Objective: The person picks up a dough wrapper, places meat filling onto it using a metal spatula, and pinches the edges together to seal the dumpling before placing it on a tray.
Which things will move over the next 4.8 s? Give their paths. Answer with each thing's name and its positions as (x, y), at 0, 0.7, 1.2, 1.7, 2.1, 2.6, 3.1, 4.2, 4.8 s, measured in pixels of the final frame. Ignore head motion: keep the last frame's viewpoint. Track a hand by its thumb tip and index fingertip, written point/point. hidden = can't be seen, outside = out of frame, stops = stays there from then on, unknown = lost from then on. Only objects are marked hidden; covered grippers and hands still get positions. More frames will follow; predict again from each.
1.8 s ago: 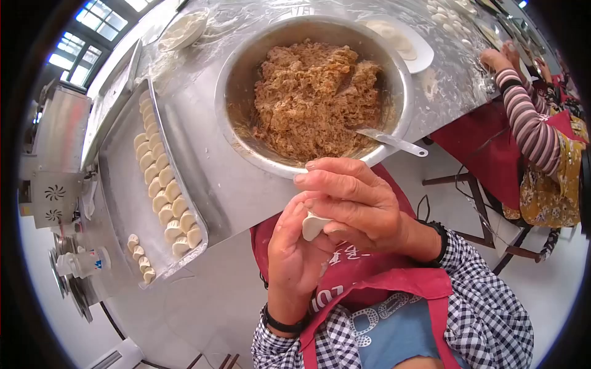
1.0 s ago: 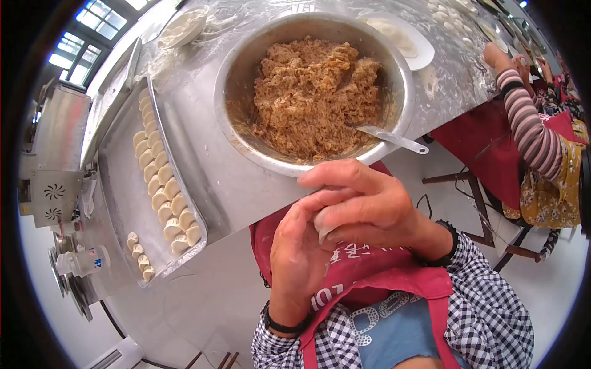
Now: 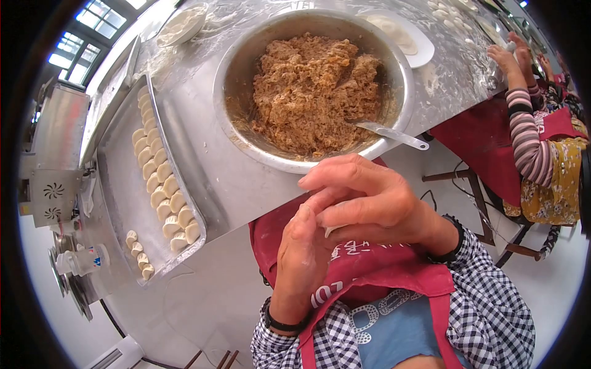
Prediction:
crescent dumpling: (332, 226) (336, 214) (333, 221) (330, 228) (166, 249) (62, 176) (120, 128) hidden hidden
left hand: (295, 203)/(336, 183) (300, 202)/(343, 185) (302, 205)/(345, 188) (296, 206)/(339, 187) (169, 249)/(168, 215) (66, 173)/(67, 164) (119, 128)/(120, 123) (123, 140)/(123, 135) (132, 240)/(138, 216)
right hand: (337, 225)/(343, 215) (339, 229)/(343, 221) (335, 235)/(343, 222) (330, 243)/(328, 224) (346, 219)/(354, 207) (332, 214)/(339, 205) (323, 202)/(326, 191) (540, 250)/(522, 235) (394, 24)/(389, 21)

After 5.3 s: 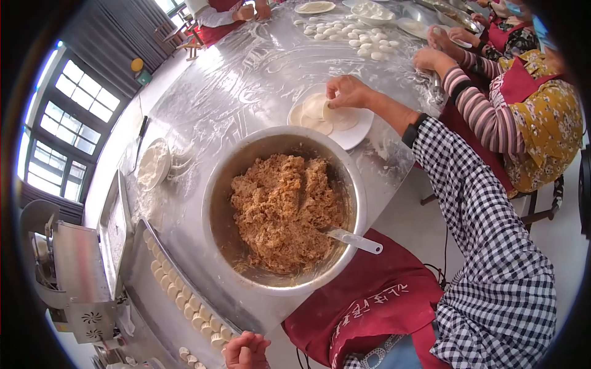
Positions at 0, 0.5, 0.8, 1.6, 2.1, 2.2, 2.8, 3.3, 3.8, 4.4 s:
round dough wrapper: (319, 113) (345, 123) (338, 173) (313, 291) (317, 298) (318, 301) (313, 311) (310, 304) (307, 301) (302, 307)
metal spatula: (354, 240) (354, 240) (354, 240) (354, 240) (344, 236) (339, 234) (314, 225) (331, 237) (325, 234) (320, 304)
left hand: (244, 350)/(243, 337) (287, 328)/(288, 317) (303, 316)/(304, 302) (307, 294)/(298, 274) (313, 298)/(307, 281) (314, 302)/(310, 284) (303, 309)/(306, 294) (300, 302)/(301, 290) (279, 303)/(291, 289) (275, 310)/(288, 292)
right hand: (332, 104)/(333, 98) (340, 109)/(331, 99) (336, 160)/(319, 144) (385, 223)/(375, 218) (341, 244)/(337, 241) (333, 242)/(328, 240) (322, 232)/(316, 229) (335, 239)/(330, 235) (331, 219)/(326, 216) (357, 310)/(347, 308)

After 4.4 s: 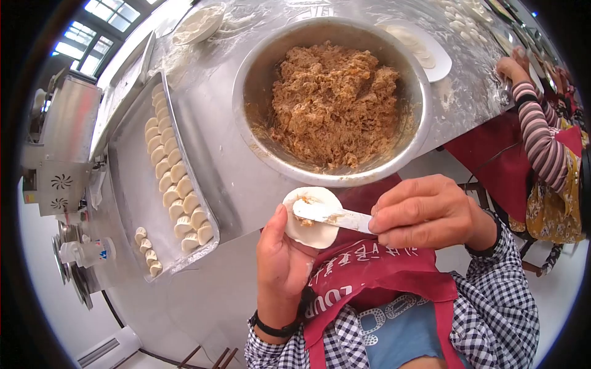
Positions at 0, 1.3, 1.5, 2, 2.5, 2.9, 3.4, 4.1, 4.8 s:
round dough wrapper: (312, 217) (317, 214) (311, 215) (309, 217) (308, 213) (318, 218) (310, 218) (323, 226) (329, 228)
metal spatula: (344, 218) (374, 185) (351, 211) (344, 216) (344, 225) (359, 208) (409, 137) (406, 148) (406, 148)
left hand: (275, 207)/(302, 190) (280, 205)/(305, 189) (277, 206)/(302, 190) (274, 208)/(300, 191) (269, 205)/(298, 190) (283, 204)/(313, 191) (278, 206)/(301, 193) (292, 214)/(315, 195) (347, 241)/(333, 198)
right hand: (397, 242)/(390, 232) (423, 182)/(419, 174) (400, 224)/(401, 219) (396, 239)/(394, 231) (396, 245)/(391, 238) (398, 200)/(393, 192) (442, 139)/(439, 130) (359, 226)/(350, 218) (338, 231)/(340, 221)

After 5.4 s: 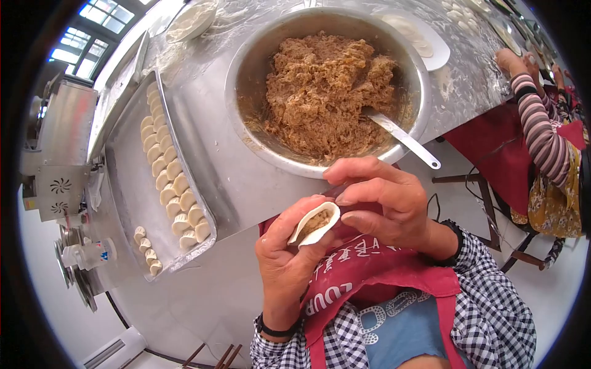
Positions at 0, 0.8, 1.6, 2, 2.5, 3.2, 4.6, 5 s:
left hand: (330, 230)/(318, 196) (338, 218)/(318, 192) (326, 221)/(310, 190) (329, 223)/(317, 193) (336, 228)/(323, 192) (328, 233)/(311, 200) (336, 232)/(319, 194) (326, 230)/(316, 196)
right hand: (343, 214)/(346, 199) (332, 217)/(335, 204) (328, 219)/(337, 203) (329, 219)/(334, 206) (327, 228)/(335, 215) (326, 230)/(341, 217) (330, 236)/(335, 221) (322, 232)/(328, 220)

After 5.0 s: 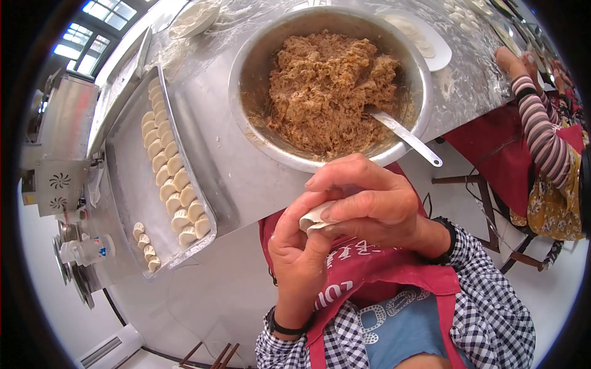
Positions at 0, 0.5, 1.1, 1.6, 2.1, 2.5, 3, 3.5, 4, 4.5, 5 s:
left hand: (328, 225)/(318, 191) (341, 227)/(322, 190) (337, 220)/(316, 185) (337, 220)/(319, 184) (335, 216)/(312, 184) (335, 219)/(315, 183) (330, 214)/(310, 183) (333, 214)/(309, 181) (328, 214)/(320, 185) (330, 216)/(307, 180) (324, 223)/(325, 183)
right hand: (325, 227)/(330, 214) (330, 224)/(331, 207) (330, 223)/(335, 208) (331, 225)/(332, 210) (328, 214)/(333, 204) (331, 218)/(335, 208) (329, 213)/(334, 203) (331, 215)/(332, 204) (330, 212)/(333, 204) (330, 217)/(329, 205) (323, 213)/(322, 204)

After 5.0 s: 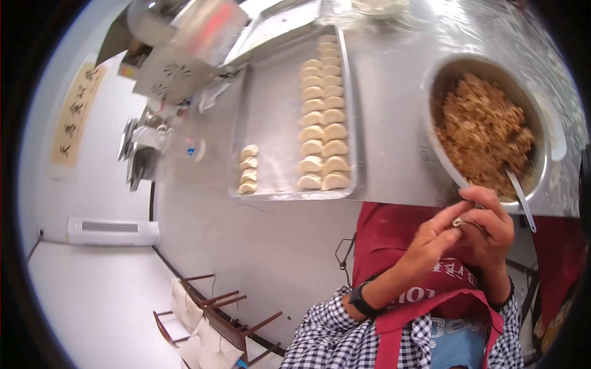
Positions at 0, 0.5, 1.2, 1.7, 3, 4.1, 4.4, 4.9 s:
round dough wrapper: (460, 222) (463, 221) (465, 226) (466, 233) hidden (470, 235) (468, 229) (469, 228)
left hand: (456, 230)/(465, 202) (449, 216)/(465, 203) (455, 218)/(468, 207) (443, 211)/(467, 211) (449, 218)/(471, 219) (445, 213)/(468, 214) (454, 216)/(471, 211) (458, 219)/(471, 207)
right hand: (463, 222)/(469, 215) (460, 224)/(467, 215) (469, 226)/(476, 218) (461, 239)/(468, 222) (458, 249)/(467, 232) (461, 241)/(469, 227) (463, 237)/(468, 226) (467, 236)/(474, 228)

